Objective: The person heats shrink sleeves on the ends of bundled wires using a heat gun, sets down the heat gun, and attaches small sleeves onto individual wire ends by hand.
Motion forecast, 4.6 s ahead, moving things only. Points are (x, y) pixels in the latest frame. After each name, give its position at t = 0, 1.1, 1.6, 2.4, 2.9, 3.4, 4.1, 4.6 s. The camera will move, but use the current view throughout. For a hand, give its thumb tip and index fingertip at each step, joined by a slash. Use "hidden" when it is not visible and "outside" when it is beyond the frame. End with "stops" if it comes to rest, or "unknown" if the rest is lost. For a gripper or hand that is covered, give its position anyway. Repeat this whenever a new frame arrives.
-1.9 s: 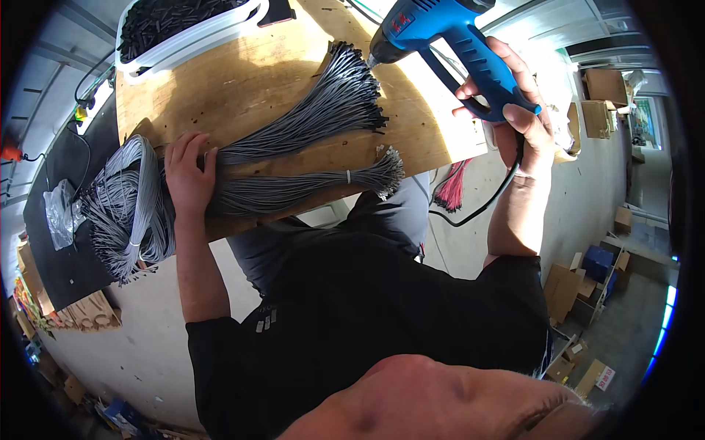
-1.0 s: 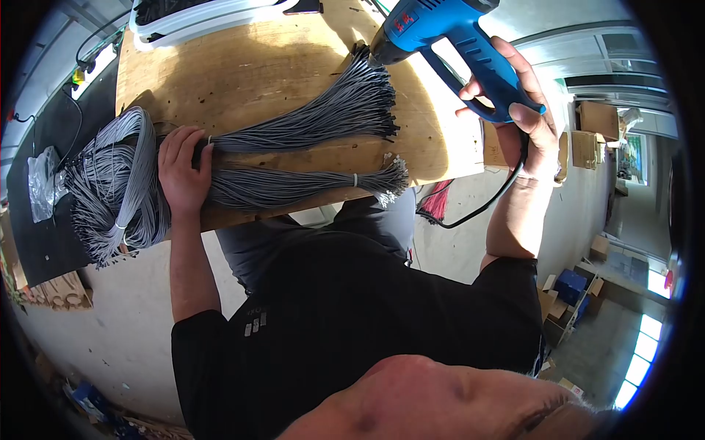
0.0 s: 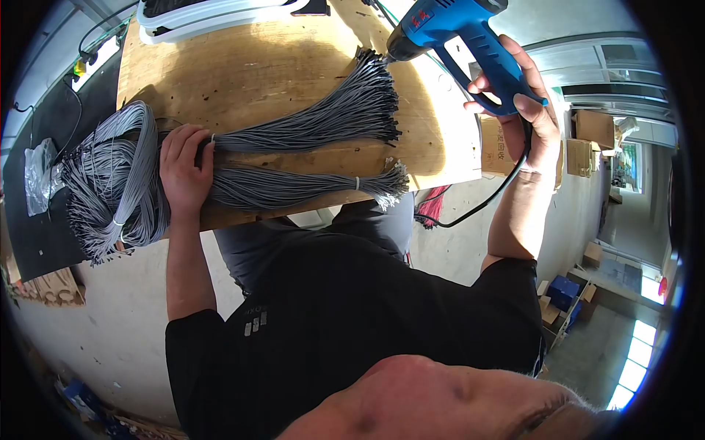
blue heat gun: (467, 24) outside outside outside outside outside (452, 18) (460, 23)
right hand: (521, 99)/(495, 43) (464, 31)/outside (431, 30)/outside (468, 37)/outside (467, 27)/outside (490, 41)/outside (507, 68)/(476, 12) (510, 74)/(479, 17)

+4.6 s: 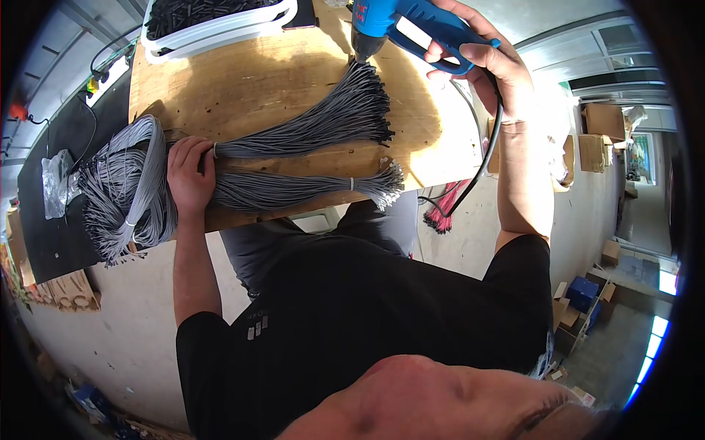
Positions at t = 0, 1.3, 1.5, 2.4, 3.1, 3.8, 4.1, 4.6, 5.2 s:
blue heat gun: (413, 14) (459, 51) (476, 68) (511, 127) (513, 116) (493, 71) (469, 54) (430, 30) (485, 74)
grey wire bundle with black sleeved ends: (315, 125) (315, 125) (315, 125) (308, 125) (307, 130) (294, 133) (300, 136) (303, 135) (311, 136)
left hand: (208, 151)/(207, 144) (215, 154)/(215, 142) (240, 146)/(240, 128) (346, 114)/(345, 89) (355, 106)/(344, 104) (323, 74)/(318, 63) (332, 82)/(315, 70) (327, 81)/(309, 77) (362, 92)/(353, 83)
right hand: (467, 53)/(436, 6) (501, 97)/(476, 40) (512, 107)/(490, 50) (534, 180)/(522, 113) (540, 182)/(524, 119) (520, 135)/(523, 84) (499, 102)/(486, 49) (464, 64)/(444, 14) (515, 129)/(502, 75)

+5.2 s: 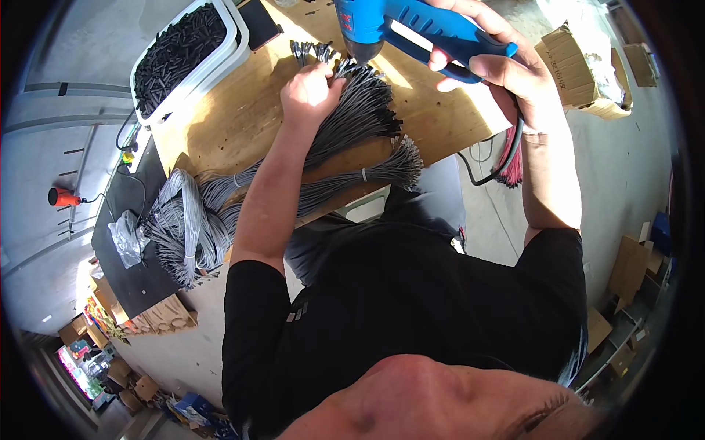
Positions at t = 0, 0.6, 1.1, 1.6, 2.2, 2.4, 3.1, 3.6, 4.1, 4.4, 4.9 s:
blue heat gun: (397, 14) (406, 21) (366, 15) (405, 24) (439, 32) (423, 29) (406, 39) (401, 39) (398, 24) (434, 36) (445, 52)
left hand: (342, 80)/(330, 75) (326, 87)/(318, 83) (320, 98)/(312, 97) (337, 99)/(327, 96) (333, 86)/(323, 85) (329, 92)/(317, 88) (329, 105)/(314, 104) (329, 108)/(315, 106) (346, 93)/(328, 89) (329, 82)/(314, 83) (355, 105)/(346, 98)
right hand: (471, 70)/outside (480, 75)/outside (434, 61)/(392, 2) (484, 88)/(455, 14) (511, 108)/(475, 24) (492, 98)/(456, 18) (477, 104)/(433, 23) (470, 107)/(437, 26) (445, 66)/(416, 2) (510, 115)/(541, 70) (526, 133)/(484, 50)

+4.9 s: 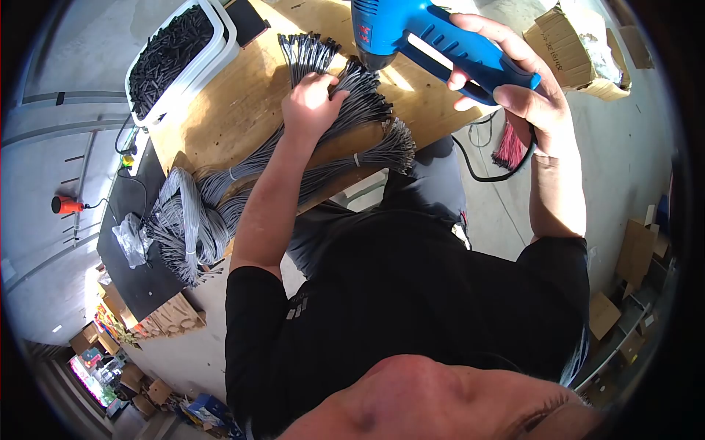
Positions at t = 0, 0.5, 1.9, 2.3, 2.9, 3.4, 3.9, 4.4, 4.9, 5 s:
blue heat gun: (416, 24) (424, 19) (417, 30) (435, 37) (422, 48) (443, 60) (435, 69) (435, 72) (436, 88) (442, 83)
left hand: (343, 92)/(334, 85) (326, 76)/(315, 79) (342, 93)/(331, 89) (329, 75)/(320, 77) (336, 113)/(326, 107) (338, 88)/(332, 88) (354, 115)/(349, 112) (341, 100)/(334, 99) (331, 123)/(326, 106) (341, 115)/(339, 96)
right hand: (508, 96)/(458, 20) (525, 92)/(472, 8) (500, 100)/(455, 18) (520, 117)/(472, 32) (501, 114)/(469, 51) (505, 130)/(480, 54) (520, 156)/(481, 66) (516, 152)/(491, 76) (527, 171)/(483, 82) (530, 167)/(488, 85)

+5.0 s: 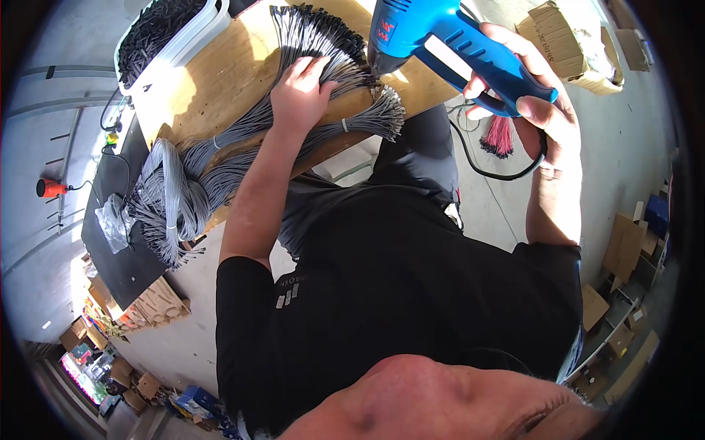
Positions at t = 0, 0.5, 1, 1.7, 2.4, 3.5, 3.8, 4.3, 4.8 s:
blue heat gun: (435, 29) (414, 5) outside outside (640, 63) (391, 124) (397, 129) (404, 130) (419, 80)
left hand: (330, 80)/(329, 60) (320, 100)/(320, 87) (259, 170)/(255, 163) (256, 169)/(248, 163) (254, 170)/(247, 165) (393, 192)/(366, 115) (397, 208)/(364, 117) (408, 212)/(376, 118) (424, 155)/(404, 90)
right hand: (528, 110)/(481, 34) (510, 74)/(463, 7) (442, 2)/outside outside (617, 187)/(611, 50) (455, 193)/(468, 186) (461, 185)/(456, 169) (462, 189)/(465, 168) (455, 140)/(476, 106)

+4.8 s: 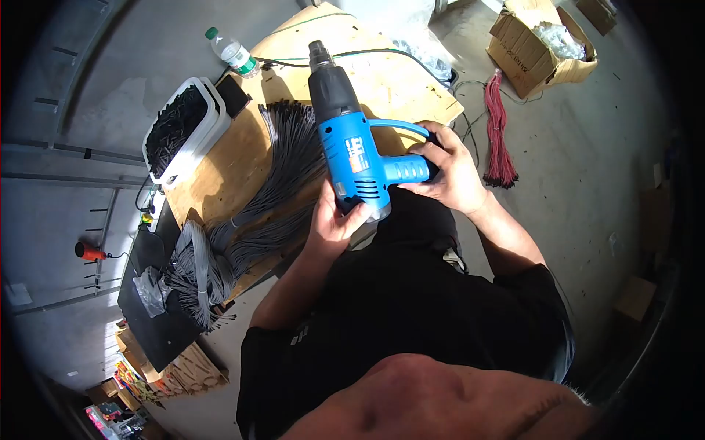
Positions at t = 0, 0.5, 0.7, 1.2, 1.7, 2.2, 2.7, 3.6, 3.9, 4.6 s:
blue heat gun: (355, 148) (328, 41) (323, 40) (311, 36) (299, 34) stops
grey wire bundle with black sleeved ends: (278, 185) (278, 185) (278, 185) (278, 185) (272, 184) (259, 179) (277, 142) (220, 183) (220, 196) (229, 222)
left hand: (372, 206)/(348, 159) (363, 239)/(379, 213) (331, 198)/(343, 168) (267, 211)/(254, 176) (262, 202)/(256, 184) (259, 193)/(257, 192) (287, 148)/(282, 143) (237, 184)/(237, 184) (233, 196)/(236, 197) (221, 223)/(223, 226)
right hand: (405, 187)/(414, 152) (354, 37)/(351, 20) (318, 35)/(323, 26) (329, 47)/(331, 31) (412, 158)/(407, 153) (402, 190)/(397, 188) (337, 209)/(334, 208) (293, 264)/(289, 263) unknown

